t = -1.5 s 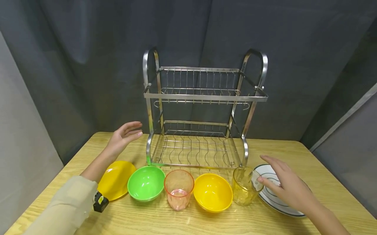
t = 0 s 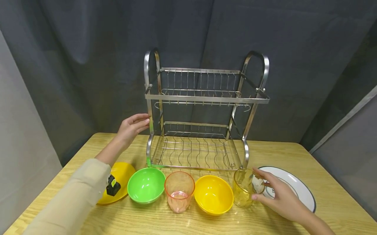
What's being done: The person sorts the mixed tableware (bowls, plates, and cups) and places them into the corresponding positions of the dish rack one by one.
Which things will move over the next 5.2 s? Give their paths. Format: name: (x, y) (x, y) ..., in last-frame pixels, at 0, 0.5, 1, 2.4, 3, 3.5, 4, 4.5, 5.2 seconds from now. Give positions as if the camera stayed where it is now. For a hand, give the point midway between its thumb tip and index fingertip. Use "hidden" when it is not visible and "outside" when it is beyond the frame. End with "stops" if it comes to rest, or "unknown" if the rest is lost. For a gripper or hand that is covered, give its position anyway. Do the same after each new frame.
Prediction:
translucent yellow cup: (247, 188) (247, 188) (247, 188) (248, 188) (248, 189) (253, 185) (255, 174) (250, 166) (240, 153)
right hand: (255, 181) (254, 179) (254, 178) (253, 178) (254, 179) (260, 176) (262, 167) (257, 158) (247, 145)

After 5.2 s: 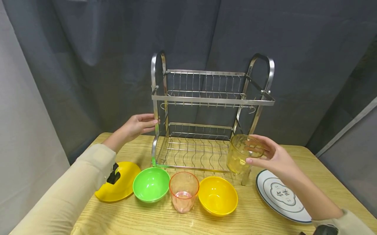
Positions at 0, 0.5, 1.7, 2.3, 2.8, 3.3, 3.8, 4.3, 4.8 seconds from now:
translucent yellow cup: (243, 154) (237, 146) (224, 131) (220, 128) (217, 125) (216, 123) (216, 123) (216, 122) (217, 126)
right hand: (251, 146) (244, 138) (231, 123) (227, 119) (225, 118) stops

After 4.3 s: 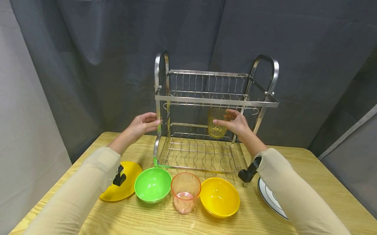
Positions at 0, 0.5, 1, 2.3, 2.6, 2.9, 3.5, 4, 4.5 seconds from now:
translucent yellow cup: (219, 123) (220, 127) (220, 128) (222, 130) stops
right hand: (225, 115) (226, 117) (226, 120) (231, 120) (233, 120) (234, 121) (227, 128) (217, 142) (213, 150)

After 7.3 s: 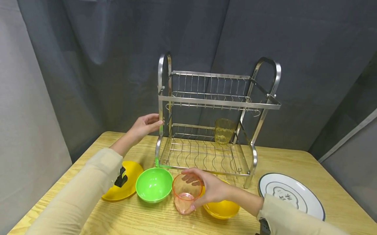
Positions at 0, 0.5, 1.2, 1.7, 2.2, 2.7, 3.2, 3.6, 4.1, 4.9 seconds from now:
translucent pink cup: (187, 193) (186, 193) (186, 188) (187, 187) (189, 182) (196, 173) (200, 165) (205, 159) (206, 153) (203, 142)
right hand: (191, 187) (190, 184) (191, 180) (192, 178) (194, 175) (201, 167) (205, 159) (209, 153) (210, 146) (207, 136)

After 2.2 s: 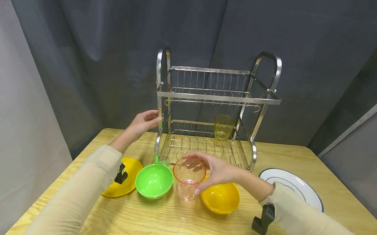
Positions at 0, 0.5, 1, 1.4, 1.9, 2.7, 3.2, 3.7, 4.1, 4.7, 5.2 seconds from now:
translucent pink cup: (189, 178) (195, 170) (200, 162) (204, 156) (205, 149) (202, 139) (202, 135) (201, 133) (201, 130) (200, 128) (198, 126)
right hand: (194, 171) (200, 163) (204, 156) (208, 149) (209, 143) (207, 133) (207, 129) (206, 126) (206, 124) (205, 122) (204, 120)

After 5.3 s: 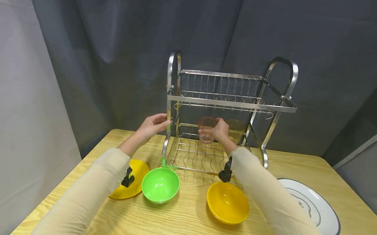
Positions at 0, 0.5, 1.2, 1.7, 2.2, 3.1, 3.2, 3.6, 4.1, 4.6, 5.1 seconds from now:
right hand: (213, 124) (214, 122) (218, 122) (222, 129) (228, 140) (245, 159) (246, 162) (251, 171) (250, 180) (242, 191) (240, 199)

